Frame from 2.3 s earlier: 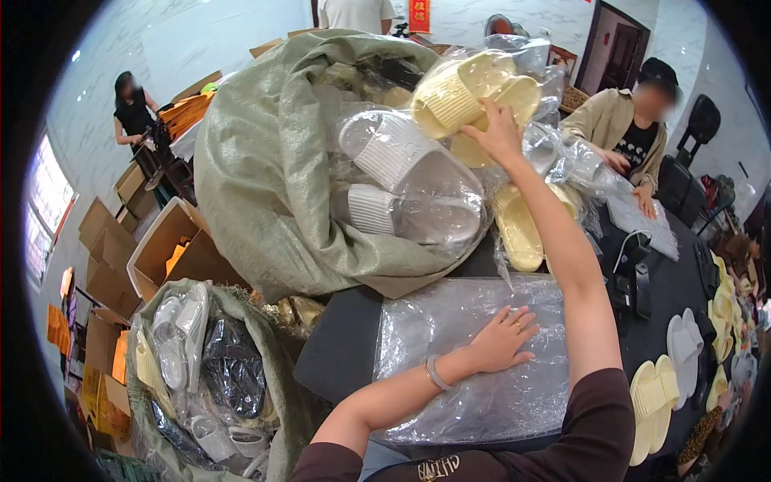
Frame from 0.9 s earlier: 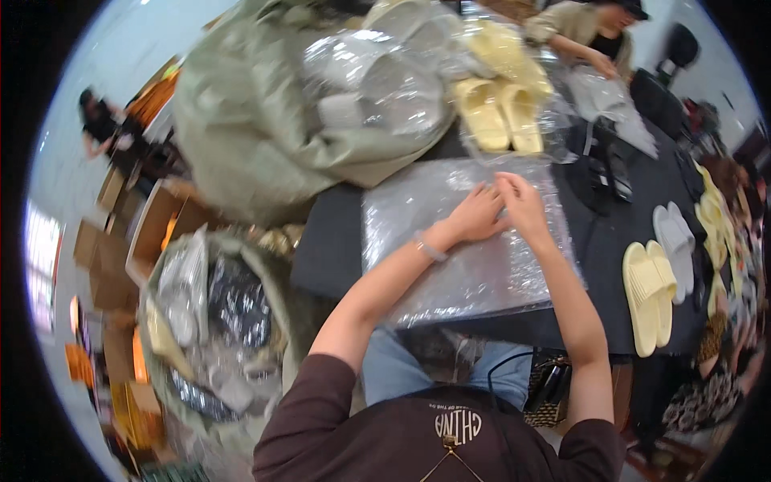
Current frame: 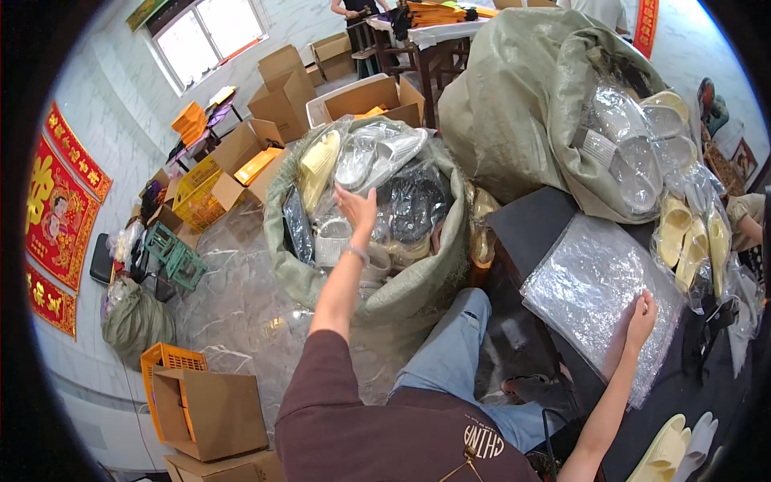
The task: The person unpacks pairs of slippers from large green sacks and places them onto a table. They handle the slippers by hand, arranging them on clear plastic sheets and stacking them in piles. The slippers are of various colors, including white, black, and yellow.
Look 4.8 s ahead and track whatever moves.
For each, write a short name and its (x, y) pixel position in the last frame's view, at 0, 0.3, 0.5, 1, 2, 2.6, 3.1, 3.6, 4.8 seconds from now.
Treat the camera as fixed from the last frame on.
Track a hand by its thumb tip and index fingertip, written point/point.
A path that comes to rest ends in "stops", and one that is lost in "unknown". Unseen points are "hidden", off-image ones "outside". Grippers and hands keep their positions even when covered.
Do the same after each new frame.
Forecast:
pair of white slippers: (376, 157) (374, 154) (395, 151) (557, 204) (648, 305) (648, 305) (633, 300) (635, 310) (628, 297)
clear plastic bag: (373, 159) (372, 157) (391, 155) (553, 176) (631, 311) (631, 318) (620, 307) (623, 307) (639, 321)
left hand: (372, 190)/(345, 184) (372, 177)/(364, 179) (391, 146)/(386, 152) (542, 90)/(545, 88) (564, 287)/(556, 269) (562, 277)/(556, 267) (558, 273)/(551, 267) (549, 293)/(551, 277) (561, 291)/(573, 274)
right hand: (643, 298)/(645, 292) (639, 298)/(641, 291) (640, 301)/(642, 295) (580, 312)/(619, 272) (685, 369)/(695, 364) (662, 374)/(664, 360) (621, 303)/(626, 292) (626, 314)/(627, 297) (604, 280)/(608, 274)

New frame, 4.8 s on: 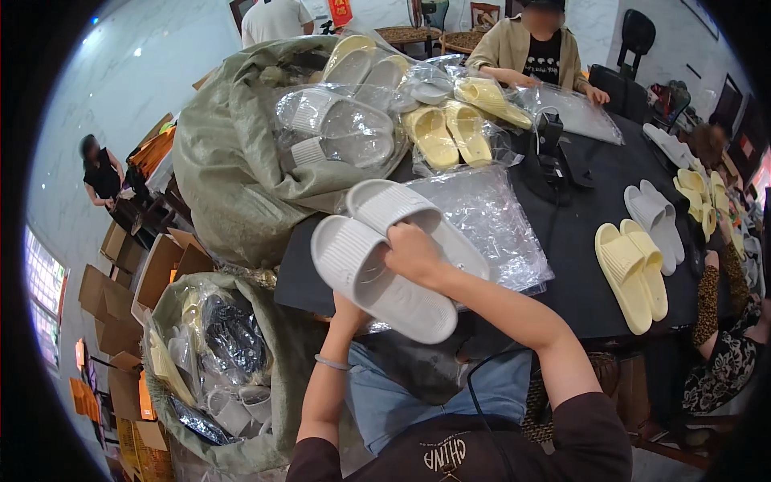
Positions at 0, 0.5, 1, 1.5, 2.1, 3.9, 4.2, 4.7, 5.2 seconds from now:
pair of white slippers: (398, 255) (491, 231) (492, 231) (496, 230) (497, 226) (385, 263) (435, 228) (447, 263) (591, 297)
clear plastic bag: (464, 235) (421, 253) (418, 255) (418, 255) (418, 255) (448, 245) (426, 260) stops
left hand: (381, 287)/(376, 264) (386, 269)/(370, 245) (328, 200)/(322, 208) (333, 197)/(327, 171) (318, 187)/(319, 185) (351, 253)/(347, 226) (354, 239)/(345, 220) stops
right hand: (394, 248)/(395, 239) (487, 216)/(496, 212) (483, 218)/(492, 208) (483, 222)/(489, 209) (481, 221)/(490, 210) (381, 245)/(377, 239) (438, 213)/(436, 208) (438, 257)/(438, 249) (602, 287)/(596, 279)

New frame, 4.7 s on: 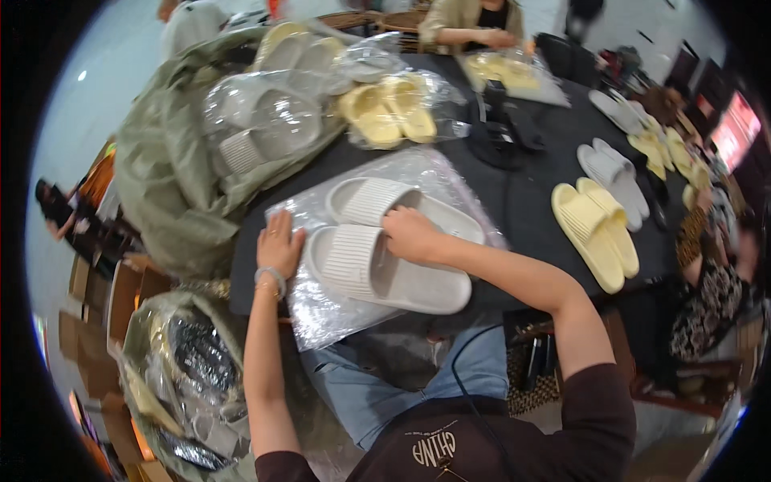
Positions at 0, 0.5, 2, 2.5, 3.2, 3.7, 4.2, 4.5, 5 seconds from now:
pair of white slippers: (395, 245) (556, 262) (614, 188) (609, 194) stops
pair of black slippers: (202, 351) (202, 351) (202, 351) (202, 351) (202, 351) (203, 353) (221, 341) (229, 344) (224, 338)
clear plastic bag with label: (202, 351) (202, 351) (202, 351) (202, 351) (202, 351) (207, 359) (223, 344) (229, 345) (222, 338)
left hand: (300, 232)/(285, 214) (299, 233)/(287, 214) (299, 234)/(284, 216) (305, 230)/(290, 213) (226, 346)/(220, 340) (234, 389)/(244, 390) (256, 351)/(263, 356) (204, 363)/(203, 378) (189, 346)/(192, 353)
right hand: (388, 239)/(387, 231) (567, 249)/(559, 242) (614, 169)/(622, 158) (380, 199)/(372, 192) (375, 219)/(367, 217) (375, 223)/(367, 220) stops

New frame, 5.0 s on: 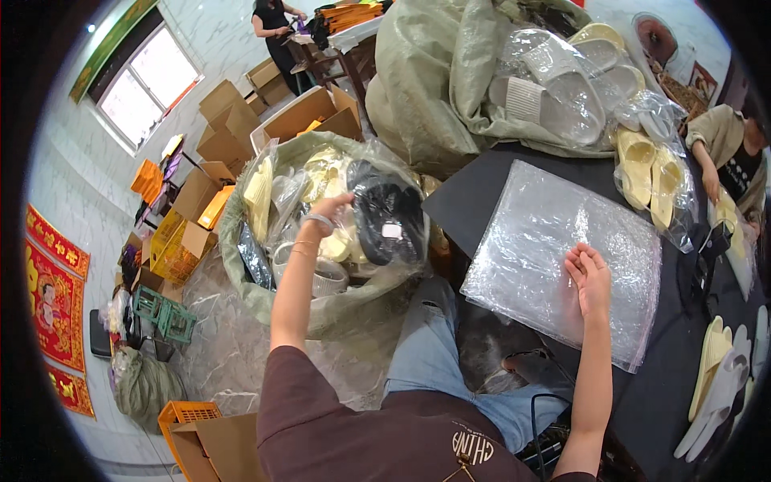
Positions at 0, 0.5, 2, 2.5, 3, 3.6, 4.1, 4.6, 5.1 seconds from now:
pair of black slippers: (387, 214) (406, 154) (586, 256) (587, 260) (588, 261) (586, 260) (583, 262) (577, 255) (588, 254)
clear plastic bag with label: (384, 213) (389, 154) (585, 263) (584, 266) (586, 271) (581, 270) (578, 269) (577, 261) (581, 262)
left hand: (349, 193)/(347, 200) (305, 116)/(324, 106) (501, 234)/(494, 222) (495, 229)/(499, 219) (485, 230)/(493, 222) (487, 232)/(491, 224) (488, 234)/(493, 227) (513, 289)/(534, 285) (543, 178)/(536, 194)
right hand: (584, 253)/(578, 247) (575, 258)/(558, 246) (659, 282)/(653, 288) (651, 310)/(645, 322) (676, 295)/(669, 301) (628, 348)/(622, 348) (633, 325)/(629, 309) (591, 262)/(591, 235) (608, 268)/(610, 247)

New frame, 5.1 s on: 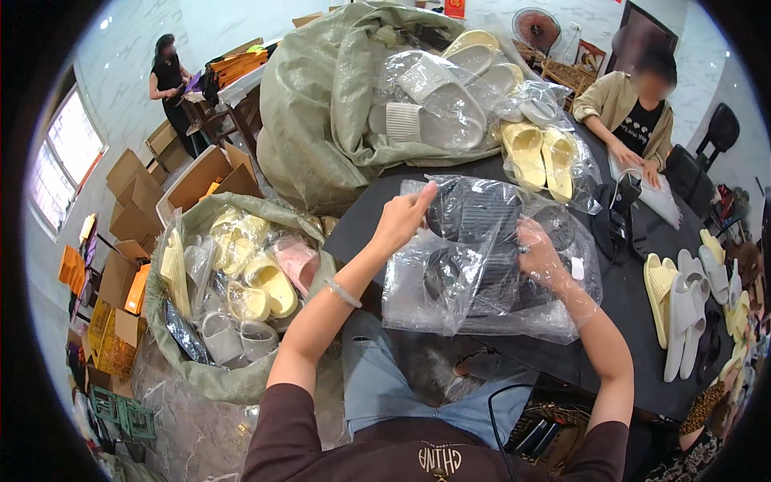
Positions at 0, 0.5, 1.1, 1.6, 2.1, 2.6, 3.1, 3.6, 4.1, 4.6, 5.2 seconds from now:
pair of black slippers: (494, 247) (585, 268) (597, 232) (512, 244) (531, 260) (536, 260) (520, 202) (487, 225) (503, 240) (515, 280) (518, 254)
clear plastic bag with label: (488, 257) (483, 250) (489, 264) (463, 262) (464, 271) (464, 268) (475, 268) (468, 274) (457, 272) (462, 266) (453, 267)
left hand: (430, 192)/(427, 208) (400, 180)/(410, 193) (409, 198)/(415, 199) (436, 265)/(410, 274) (377, 274)/(369, 287) (382, 292)/(376, 293) (404, 310)/(398, 307) (419, 312)/(409, 283) (402, 222)/(388, 228) (401, 200)/(395, 204) (419, 239)/(418, 224)
right hand: (518, 254)/(513, 235) (606, 286)/(604, 274) (621, 219)/(626, 210) (527, 218)/(541, 223) (537, 240)/(548, 241) (541, 240)/(552, 241) (540, 181)/(543, 170) (491, 213)/(499, 207) (521, 229)/(524, 212) (526, 278)/(529, 269) (531, 243)/(532, 223)

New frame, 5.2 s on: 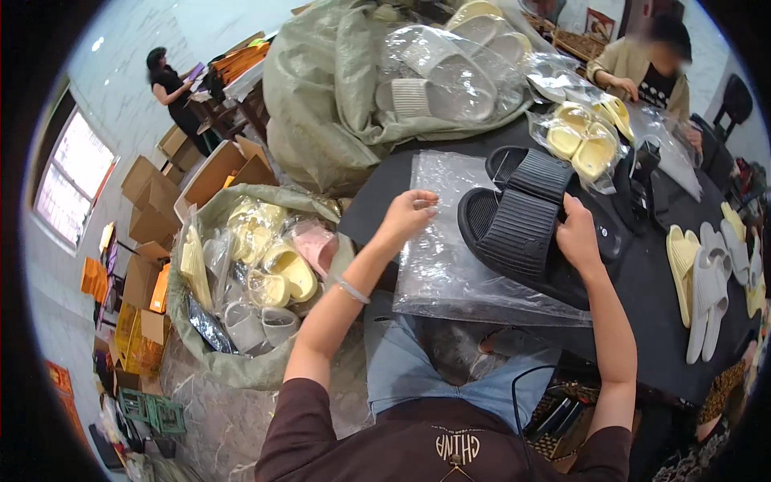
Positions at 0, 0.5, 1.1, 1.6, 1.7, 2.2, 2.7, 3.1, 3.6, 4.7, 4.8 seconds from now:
pair of black slippers: (536, 225) (489, 241) (541, 227) (539, 229) (540, 229) (538, 230) (536, 222) (540, 217) (542, 220) stops
clear plastic bag with label: (470, 241) (485, 238) (480, 239) (478, 241) (479, 241) (480, 243) (490, 250) (491, 249) (490, 254) (503, 261) (503, 260)
left hand: (434, 214)/(433, 199) (438, 252)/(439, 216) (424, 263)/(419, 214) (429, 273)/(408, 293) (422, 271)/(410, 289) (403, 285)/(398, 287) (489, 317)/(497, 301) (501, 306)/(507, 296) (492, 335)/(508, 321) (410, 311)/(413, 328) (410, 310)/(414, 326)
right hand: (550, 214)/(549, 193) (495, 220)/(504, 212) (544, 206)/(558, 202) (543, 205)/(556, 204) (543, 205)/(557, 204) (541, 205)/(555, 201) (545, 199)/(557, 198) (543, 193)/(555, 189) (545, 198)/(559, 194) (622, 312)/(619, 325) (611, 317)/(602, 334)

